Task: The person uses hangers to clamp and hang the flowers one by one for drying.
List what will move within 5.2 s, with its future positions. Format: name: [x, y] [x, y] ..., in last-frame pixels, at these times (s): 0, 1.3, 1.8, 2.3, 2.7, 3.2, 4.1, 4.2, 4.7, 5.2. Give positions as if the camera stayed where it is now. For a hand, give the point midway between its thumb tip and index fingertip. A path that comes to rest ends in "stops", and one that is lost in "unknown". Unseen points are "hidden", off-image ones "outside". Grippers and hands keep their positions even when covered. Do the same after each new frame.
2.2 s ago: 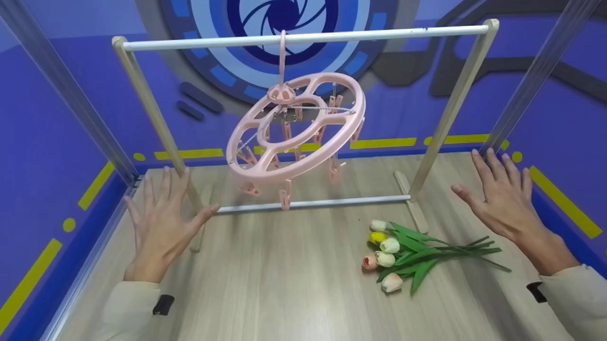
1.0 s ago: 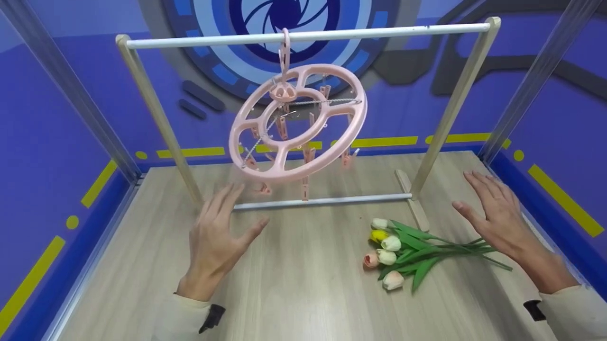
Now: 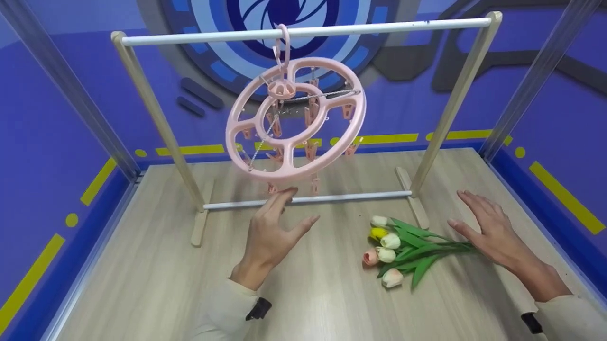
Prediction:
pink round clip hanger: [294, 117] [295, 121] [298, 123] [298, 124] [296, 126] [298, 126] stops
white tulip: [427, 234] [427, 234] [427, 234] [430, 235] [429, 226] [416, 212] [366, 214] [362, 214] [345, 211] [340, 212]
left hand: [311, 207] [336, 186] [330, 189] [318, 193] [315, 193] [317, 195] [323, 198] [325, 198] stops
right hand: [457, 212] [455, 230] [455, 246] [453, 247] [453, 235] [443, 220] [393, 217] [387, 214] [368, 213] [359, 213]

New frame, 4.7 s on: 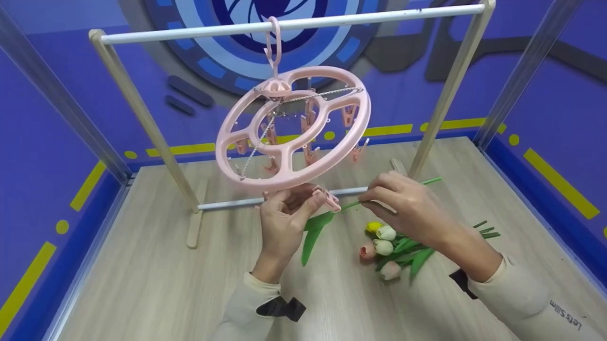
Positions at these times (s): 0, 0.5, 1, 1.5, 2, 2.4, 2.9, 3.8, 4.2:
white tulip: [341, 208] [336, 210] [334, 209] [332, 210] [332, 208] [338, 205] [345, 200] [348, 197] [351, 192]
left hand: [324, 195] [324, 196] [325, 194] [325, 195] [322, 195] [286, 202] [273, 203] [279, 202] [281, 203]
right hand: [364, 209] [356, 209] [353, 209] [353, 210] [354, 209] [361, 206] [368, 202] [371, 199] [378, 195]

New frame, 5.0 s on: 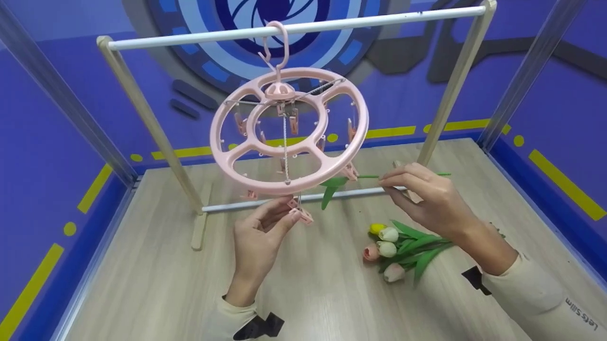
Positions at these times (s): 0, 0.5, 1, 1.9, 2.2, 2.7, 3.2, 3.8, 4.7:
white tulip: [432, 239] [432, 239] [432, 239] [437, 238] [437, 238] [439, 228] [431, 219] [407, 223] [358, 223]
left hand: [300, 210] [304, 209] [305, 210] [305, 209] [304, 210] [303, 210] [305, 209] [310, 207] [318, 206]
right hand: [385, 193] [405, 199] [429, 212] [451, 243] [452, 243] [453, 233] [445, 225] [423, 227] [375, 223]

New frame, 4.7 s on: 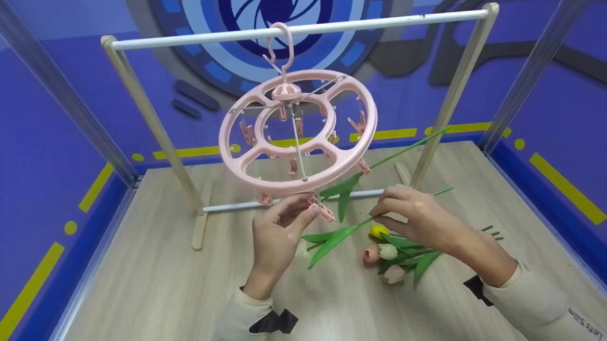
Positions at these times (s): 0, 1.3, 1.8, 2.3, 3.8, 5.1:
white tulip: [360, 224] [338, 222] [337, 220] [341, 218] [359, 211] [358, 202]
left hand: [320, 206] [329, 210] [326, 207] [302, 208] [289, 204] [297, 212]
right hand: [377, 224] [353, 222] [351, 222] [357, 221] [375, 213] [379, 207]

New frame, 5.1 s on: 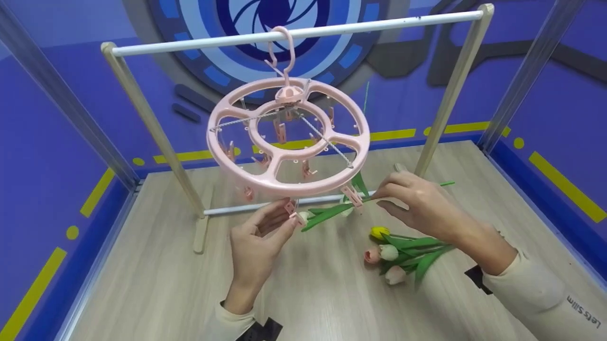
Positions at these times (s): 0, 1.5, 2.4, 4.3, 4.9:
white tulip: [358, 203] [354, 185] stops
yellow tulip: [425, 241] [425, 241] [425, 241] [434, 221] [417, 227]
right hand: [379, 208] [423, 215] [440, 236] [439, 227] [428, 232]

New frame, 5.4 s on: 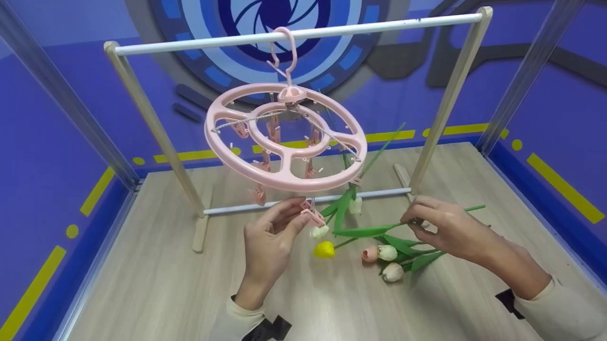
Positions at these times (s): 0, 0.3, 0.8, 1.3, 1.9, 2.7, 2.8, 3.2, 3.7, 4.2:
yellow tulip: [393, 226] [379, 227] [358, 225] [340, 224] [334, 224] [334, 225] [334, 225] [338, 223] stops
left hand: [311, 211] [316, 212] [322, 210] [324, 211] [325, 211] [324, 208] [322, 208] [292, 209] [270, 200] [281, 206]
right hand: [409, 230] [395, 229] [372, 225] [355, 224] [346, 223] [348, 226] [348, 226] [351, 223] stops

